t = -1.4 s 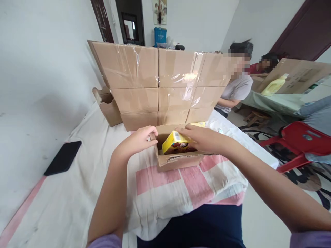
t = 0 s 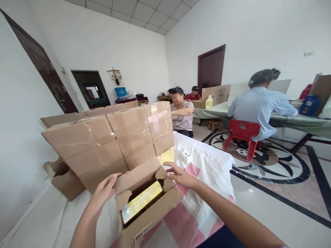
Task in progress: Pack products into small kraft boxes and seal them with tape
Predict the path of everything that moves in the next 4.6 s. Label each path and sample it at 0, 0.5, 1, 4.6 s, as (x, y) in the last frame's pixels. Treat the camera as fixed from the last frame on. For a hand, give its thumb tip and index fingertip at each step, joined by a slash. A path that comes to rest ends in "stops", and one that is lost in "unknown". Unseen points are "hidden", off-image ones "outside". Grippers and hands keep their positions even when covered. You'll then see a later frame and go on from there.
small kraft box: (146, 203) (150, 193) (145, 193) (141, 183)
right hand: (168, 175)/(163, 164) (158, 186)/(161, 167) (157, 182)/(158, 170) (181, 147)/(182, 147)

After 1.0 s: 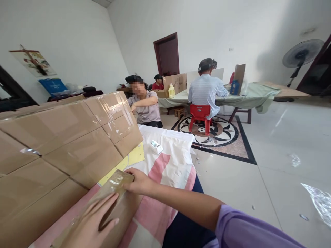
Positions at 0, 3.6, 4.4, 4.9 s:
small kraft box: (106, 210) (99, 200) (96, 203) (95, 205)
left hand: (114, 213)/(118, 196) (117, 193)/(112, 187) (119, 194)/(113, 186) (120, 194)/(115, 187)
right hand: (120, 191)/(121, 176) (147, 141)/(149, 141) (156, 140)/(156, 141) (151, 145)/(150, 144)

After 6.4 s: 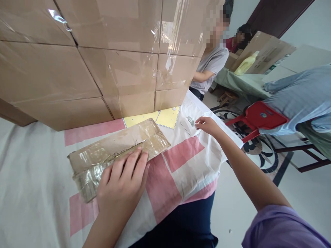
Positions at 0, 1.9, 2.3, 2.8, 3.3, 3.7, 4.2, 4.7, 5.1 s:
small kraft box: (118, 156) (123, 150) stops
left hand: (147, 163)/(146, 153) (196, 149)/(197, 143) (196, 128)/(191, 126) (196, 130)/(188, 125) (198, 132)/(191, 126) (199, 130)/(194, 126) (199, 127)/(195, 125) (203, 129)/(189, 122) (198, 129)/(192, 123)
right hand: (197, 125)/(196, 125) (194, 119)/(189, 117) (195, 119)/(190, 117) (194, 120)/(189, 117) stops

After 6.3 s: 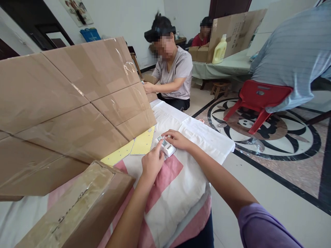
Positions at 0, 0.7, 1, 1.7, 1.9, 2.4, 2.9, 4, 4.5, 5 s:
small clear tape roll: (163, 140) (164, 143) (164, 143) (164, 142) (163, 143) (161, 142) (161, 143) (161, 143) (162, 145) (163, 147)
left hand: (160, 152)/(161, 140) (160, 155)/(162, 141) (160, 155)/(163, 141) (161, 155)/(162, 141) (161, 155)/(162, 140) (160, 153)/(158, 139) (161, 154)/(158, 139) (160, 154)/(158, 139) (164, 154)/(158, 139) (168, 154)/(158, 140)
right hand: (165, 138)/(160, 137) (161, 146)/(168, 144) (162, 147)/(169, 145) (164, 146)/(167, 145) (164, 146)/(168, 146) (166, 144)/(166, 146) (166, 141)/(166, 144) (164, 142)/(165, 144) (165, 143)/(167, 145) (168, 145)/(171, 150)

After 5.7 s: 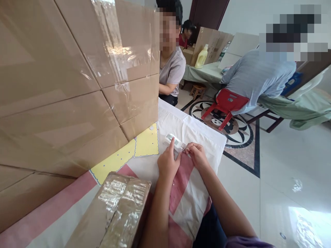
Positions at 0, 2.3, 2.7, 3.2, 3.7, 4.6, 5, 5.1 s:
small clear tape roll: (179, 147) (181, 150) (182, 151) (183, 151) (184, 152) (181, 152) (183, 149) (184, 150)
left hand: (179, 153)/(172, 138) (178, 155)/(178, 145) (178, 155)/(178, 144) (181, 155)/(181, 145) (182, 156)/(182, 146) (179, 156)/(178, 146) stops
right hand: (188, 148)/(189, 152) (188, 149)/(190, 152) (187, 145)/(187, 151) (189, 147)/(191, 152) (188, 146)/(191, 145) (187, 149)/(188, 148) (188, 150)/(190, 149) (189, 149)/(191, 148)

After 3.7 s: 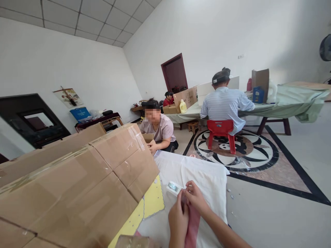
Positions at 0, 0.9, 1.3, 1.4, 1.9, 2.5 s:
small clear tape roll: (184, 197) (181, 198) (182, 195) (182, 195) (179, 199) (177, 204)
left hand: (184, 203)/(182, 191) (182, 204)/(179, 192) (181, 203)/(179, 191) (181, 202)/(177, 189) (181, 201)/(179, 192) (181, 200)/(181, 200)
right hand: (183, 190)/(187, 187) (184, 193)/(185, 191) (185, 193)/(187, 192) (185, 192)/(188, 190) (183, 198)/(184, 199) (182, 201)/(180, 199)

